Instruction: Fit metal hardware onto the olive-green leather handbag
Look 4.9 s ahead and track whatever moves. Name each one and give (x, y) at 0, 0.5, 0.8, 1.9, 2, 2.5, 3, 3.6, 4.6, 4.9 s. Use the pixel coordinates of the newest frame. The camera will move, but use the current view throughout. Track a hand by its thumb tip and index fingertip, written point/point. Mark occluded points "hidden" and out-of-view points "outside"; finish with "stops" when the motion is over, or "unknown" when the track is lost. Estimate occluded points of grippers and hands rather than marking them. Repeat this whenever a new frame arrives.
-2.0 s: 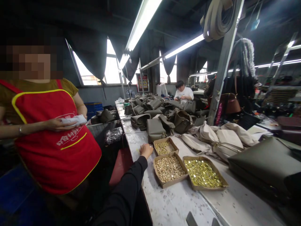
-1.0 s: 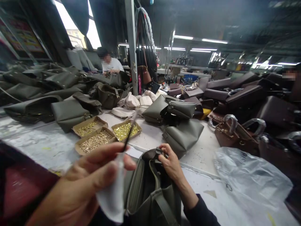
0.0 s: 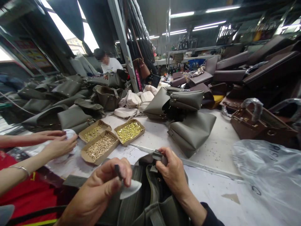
olive-green leather handbag: (148, 195) (148, 201) (149, 201) (144, 202) (144, 202) (145, 202) (145, 202) (144, 201) (142, 197) (142, 194)
awl with white-wrapped handle: (127, 186) (131, 189) (138, 197) (126, 210) (127, 211) hidden hidden (122, 213) hidden hidden
left hand: (126, 175)/(127, 180) (147, 161)/(149, 160) (150, 170)/(154, 168) (141, 178)/(145, 168) (141, 178)/(146, 168) (138, 178)/(145, 168) (138, 178)/(146, 170) (139, 178)/(143, 170) (138, 176)/(145, 165) (139, 174)/(145, 165)
right hand: (161, 161)/(158, 153) (161, 160)/(159, 152) (158, 160)/(156, 154) (149, 159)/(149, 156) (149, 160)/(149, 156) (150, 159)/(149, 157) (150, 160)/(149, 157) (148, 160)/(148, 157) (147, 159)/(149, 157) (146, 158)/(148, 156)

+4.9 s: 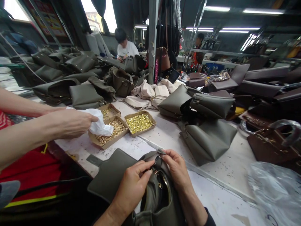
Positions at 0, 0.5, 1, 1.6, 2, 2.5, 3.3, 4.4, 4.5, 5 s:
olive-green leather handbag: (153, 193) (156, 189) (159, 182) (148, 184) (149, 188) (154, 198) (155, 200) (158, 203) (159, 203) (154, 193)
awl with white-wrapped handle: hidden (137, 191) (134, 182) (111, 155) (128, 142) (123, 150) stops
left hand: (151, 170)/(157, 162) (154, 168)/(154, 161) (154, 165)/(151, 161) (127, 140)/(125, 129) (130, 144)/(134, 140) (161, 158)/(164, 155) (163, 162)/(162, 158) (160, 164)/(164, 160) (159, 164)/(163, 160) (154, 170)/(159, 162)
right hand: (161, 155)/(161, 154) (162, 154)/(161, 155) (163, 152)/(163, 155) (162, 155)/(161, 153) (164, 157)/(162, 153) (168, 160)/(164, 155) (168, 160)/(165, 155) (166, 163)/(167, 164) (166, 164)/(167, 165) (166, 170)/(164, 170)

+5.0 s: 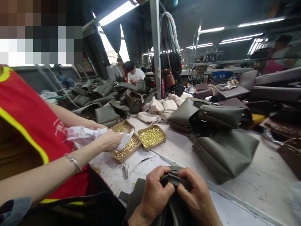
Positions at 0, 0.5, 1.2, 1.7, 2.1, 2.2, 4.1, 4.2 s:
olive-green leather handbag: (170, 207) (166, 192) (150, 179) (141, 180) (157, 182) (160, 183) outside outside
left hand: (169, 183)/(173, 175) (166, 193)/(167, 183) (127, 142)/(130, 142) (128, 150)/(131, 150) unknown

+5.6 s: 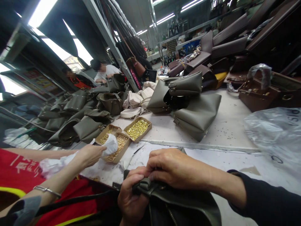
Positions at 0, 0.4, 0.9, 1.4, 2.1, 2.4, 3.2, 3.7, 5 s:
olive-green leather handbag: (172, 202) (173, 203) (173, 201) (173, 200) (173, 199) (173, 198) (143, 187) (145, 186) (147, 189)
left hand: (147, 188)/(141, 180) (151, 187)/(145, 180) (153, 181)/(150, 175) (153, 182)/(150, 175) (154, 181)/(150, 173) (154, 178)/(151, 171) (160, 184)/(157, 175) (160, 179)/(156, 172) (124, 170)/(127, 160)
right hand: (150, 177)/(148, 179) (150, 179)/(153, 178) (157, 174)/(154, 176) (155, 172)/(155, 173) (156, 171)/(157, 174) (157, 172)/(155, 174) (153, 175)/(161, 180) unknown

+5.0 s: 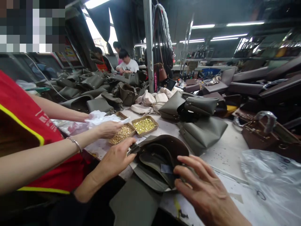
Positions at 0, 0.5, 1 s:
olive-green leather handbag: (153, 173) (179, 176) (186, 188)
left hand: (134, 152)/(138, 145) (156, 173)/(144, 176) (189, 166)/(188, 163)
right hand: (182, 181)/(179, 185) (197, 165)/(196, 156) (209, 168)/(197, 153)

